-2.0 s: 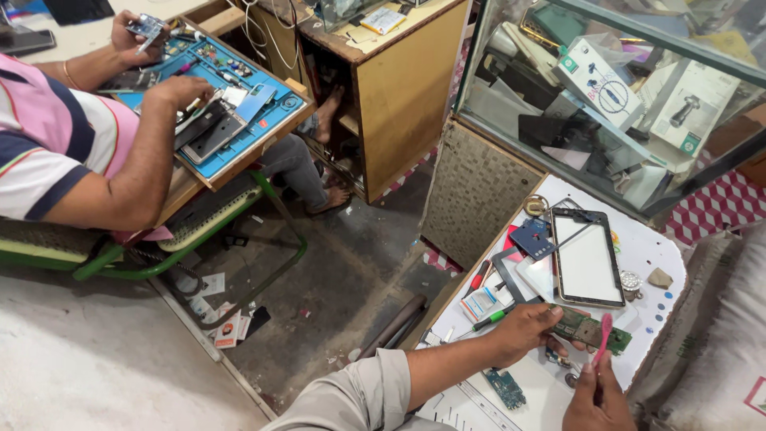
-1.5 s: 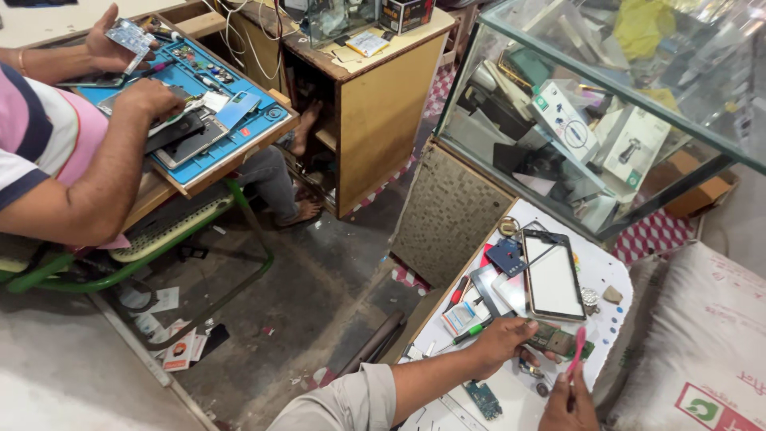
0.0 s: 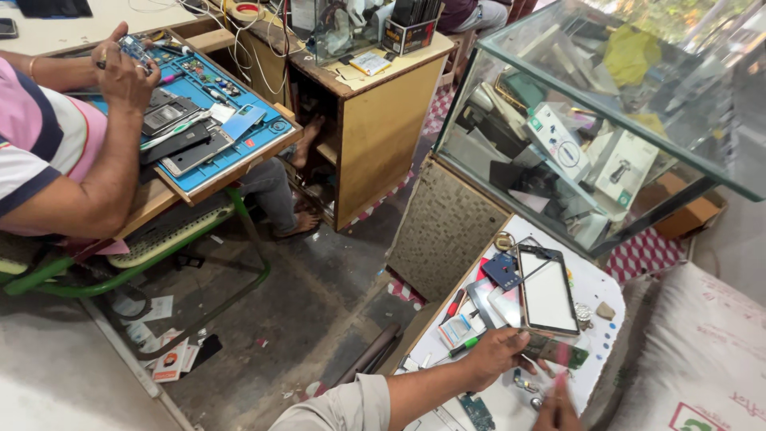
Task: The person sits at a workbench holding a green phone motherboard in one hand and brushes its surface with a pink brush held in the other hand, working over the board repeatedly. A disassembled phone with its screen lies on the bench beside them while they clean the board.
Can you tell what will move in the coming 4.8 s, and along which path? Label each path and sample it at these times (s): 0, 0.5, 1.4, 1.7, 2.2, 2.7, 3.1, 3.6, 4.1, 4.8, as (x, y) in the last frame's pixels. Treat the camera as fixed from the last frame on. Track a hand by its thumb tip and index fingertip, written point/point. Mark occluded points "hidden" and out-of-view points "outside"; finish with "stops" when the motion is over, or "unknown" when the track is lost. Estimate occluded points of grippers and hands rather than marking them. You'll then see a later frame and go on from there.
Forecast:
green phone motherboard: (551, 350) (551, 353) (552, 351) (550, 354) (537, 357) (536, 359) (541, 375) (536, 367) (534, 370) (524, 374)
pink brush: (561, 368) (554, 366) (562, 372) (561, 372) (538, 371) (532, 374) (547, 389) (557, 390) (522, 387) (539, 388)
left hand: (526, 331)/(545, 341) (525, 334)/(545, 342) (524, 334)/(546, 343) (524, 337)/(542, 347) (514, 340)/(533, 347) (510, 338)/(531, 347) (514, 357)/(536, 367) (507, 349)/(532, 355) (503, 351)/(527, 354) (509, 372)/(512, 365)
right hand: (539, 383)/(546, 362) (544, 388)/(553, 367) (544, 392)/(552, 377) (539, 395)/(553, 380) (528, 397)/(539, 382) (529, 399)/(543, 382) (530, 406)/(538, 399) (533, 409)/(546, 395) (525, 415)/(538, 399) (526, 413)/(543, 397)

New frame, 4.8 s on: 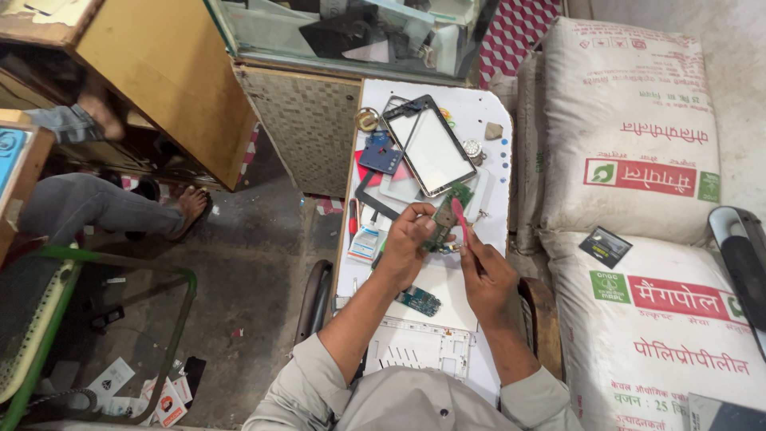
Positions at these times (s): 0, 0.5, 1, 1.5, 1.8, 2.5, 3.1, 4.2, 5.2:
green phone motherboard: (446, 215) (445, 205) (441, 208) (447, 212) (447, 214) (449, 224) (446, 233) (441, 241) (442, 234)
pink brush: (462, 221) (462, 210) (473, 207) (476, 207) (476, 206) (481, 209) (474, 217) (462, 233) (465, 227)
left hand: (432, 223)/(434, 214) (436, 208)/(434, 199) (433, 213)/(441, 189) (443, 219)/(455, 196) (444, 219)/(458, 199) (444, 227)/(457, 206) (441, 234)/(453, 215) (436, 240)/(444, 216) (439, 238)/(442, 209)
right hand: (461, 249)/(467, 228) (463, 239)/(468, 217) (470, 237)/(478, 215) (472, 237)/(482, 215) (471, 238)/(480, 216) (475, 240)/(484, 218) (471, 244)/(480, 223) (462, 260)/(471, 239) (461, 254)/(469, 234)

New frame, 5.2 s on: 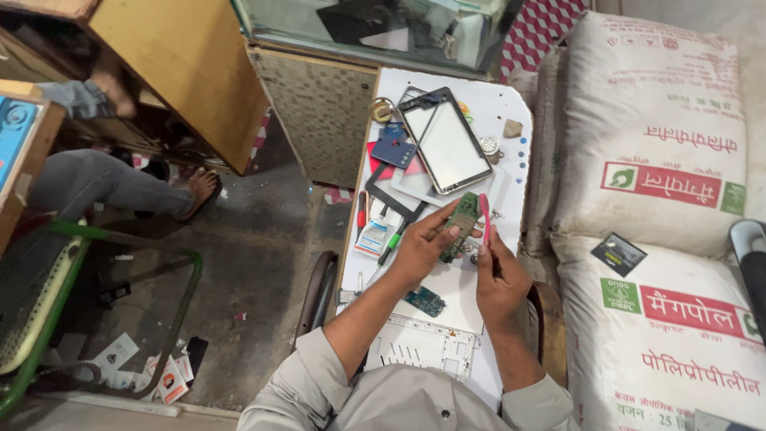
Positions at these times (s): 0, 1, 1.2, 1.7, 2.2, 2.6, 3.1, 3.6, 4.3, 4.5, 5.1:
green phone motherboard: (461, 226) (448, 243) (446, 242) (441, 241) (443, 243) (437, 238) (433, 235) (432, 235) (432, 237) (427, 235) (423, 230)
pink brush: (486, 220) (464, 228) (468, 228) (453, 231) (452, 235) (448, 234) (442, 236) (438, 239) (431, 245) (441, 237) (439, 240)
left hand: (457, 230)/(462, 201) (451, 224)/(460, 212) (447, 221)/(457, 208) (433, 216)/(453, 208) (434, 219)/(459, 212) (425, 214)/(448, 202) (421, 210)/(445, 203) (412, 210)/(443, 201) (394, 214)/(446, 200) (388, 209)/(441, 196) (390, 205)/(428, 190)
right hand: (480, 248)/(490, 228) (466, 254)/(474, 232) (468, 254)/(478, 231) (461, 255)/(465, 234) (460, 258)/(465, 236) (459, 259)/(462, 237) (456, 259)/(459, 236) (449, 263)/(446, 242) stops

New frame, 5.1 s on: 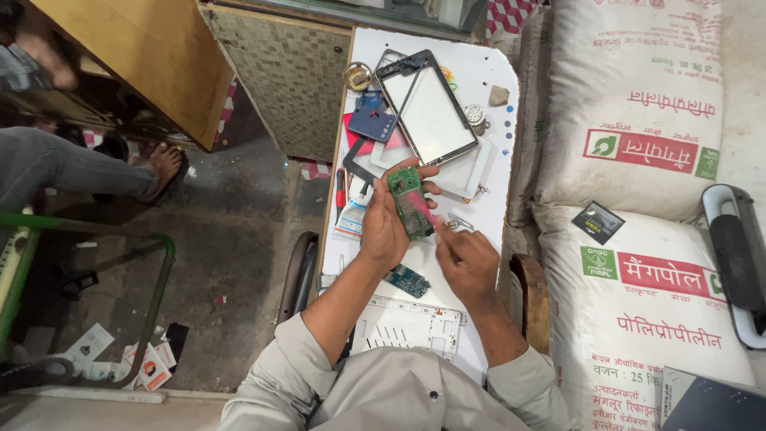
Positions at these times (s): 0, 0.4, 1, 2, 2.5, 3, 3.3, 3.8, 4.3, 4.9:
green phone motherboard: (410, 204) (408, 203) (415, 207) (417, 201) (412, 192) (406, 191) (406, 189) (410, 181) (419, 179) (427, 184)
pink brush: (427, 213) (411, 225) (422, 217) (432, 203) (417, 206) (411, 207) (415, 202) (415, 205) (430, 197) (438, 199)
left hand: (374, 177)/(415, 160) (375, 173)/(414, 156) (386, 182)/(420, 161) (391, 173)/(425, 152) (396, 169)/(421, 143) (388, 165)/(413, 145) (386, 164)/(412, 142) (390, 164)/(409, 139) (391, 172)/(403, 142) (400, 180)/(408, 152)
right hand: (435, 240)/(432, 220) (431, 244)/(426, 223) (435, 239)/(434, 217) (440, 231)/(440, 214) (432, 227)/(432, 207) (427, 231)/(427, 211) (431, 225)/(431, 208) (429, 225)/(428, 204) (438, 227)/(441, 205) (440, 228)/(444, 207)

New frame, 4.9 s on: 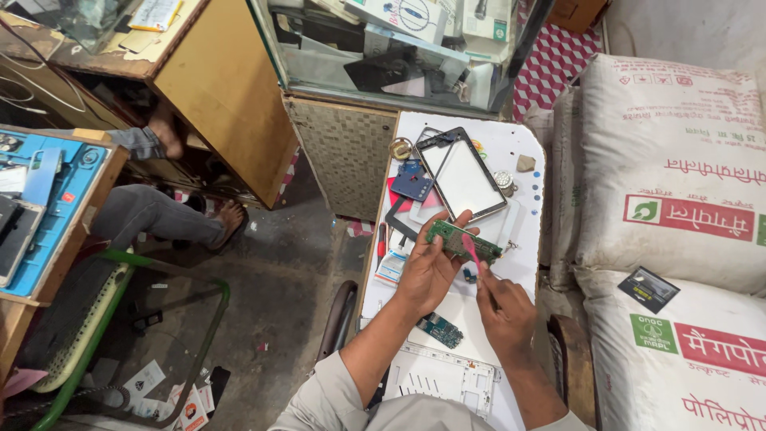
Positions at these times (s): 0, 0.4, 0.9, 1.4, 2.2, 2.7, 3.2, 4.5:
pink brush: (475, 256) (464, 257) (472, 250) (489, 244) (496, 243) (470, 254) (485, 244) (462, 259)
left hand: (439, 237)/(447, 213) (446, 242)/(444, 223) (447, 240)/(447, 223) (448, 242)/(449, 223) (438, 233)/(459, 212) (437, 233)/(456, 211) (437, 234)/(457, 211) (437, 232)/(466, 219)

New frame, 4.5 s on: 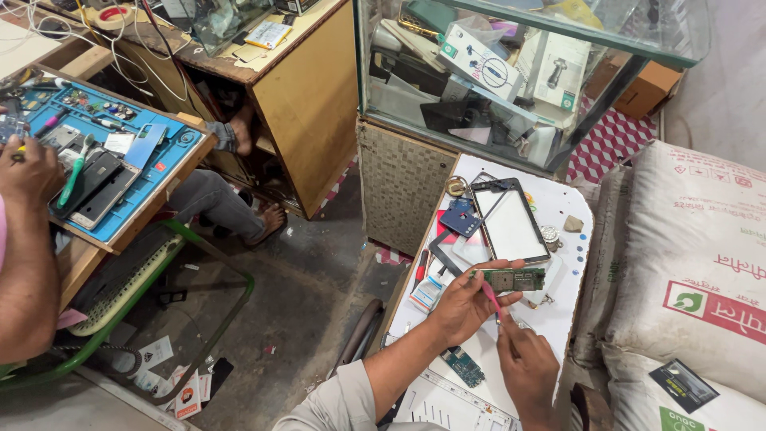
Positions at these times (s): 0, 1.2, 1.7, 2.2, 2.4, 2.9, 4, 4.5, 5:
pink brush: (494, 303) (524, 299) (534, 298) (505, 300) (510, 299) (538, 295) (524, 295) (509, 298) (505, 299)
right hand: (509, 329)/(516, 310) (522, 328)/(531, 309) (521, 327)/(531, 308) (513, 329)/(520, 308) (518, 328)/(525, 310) (523, 325)/(533, 306) (520, 326)/(529, 308) stops

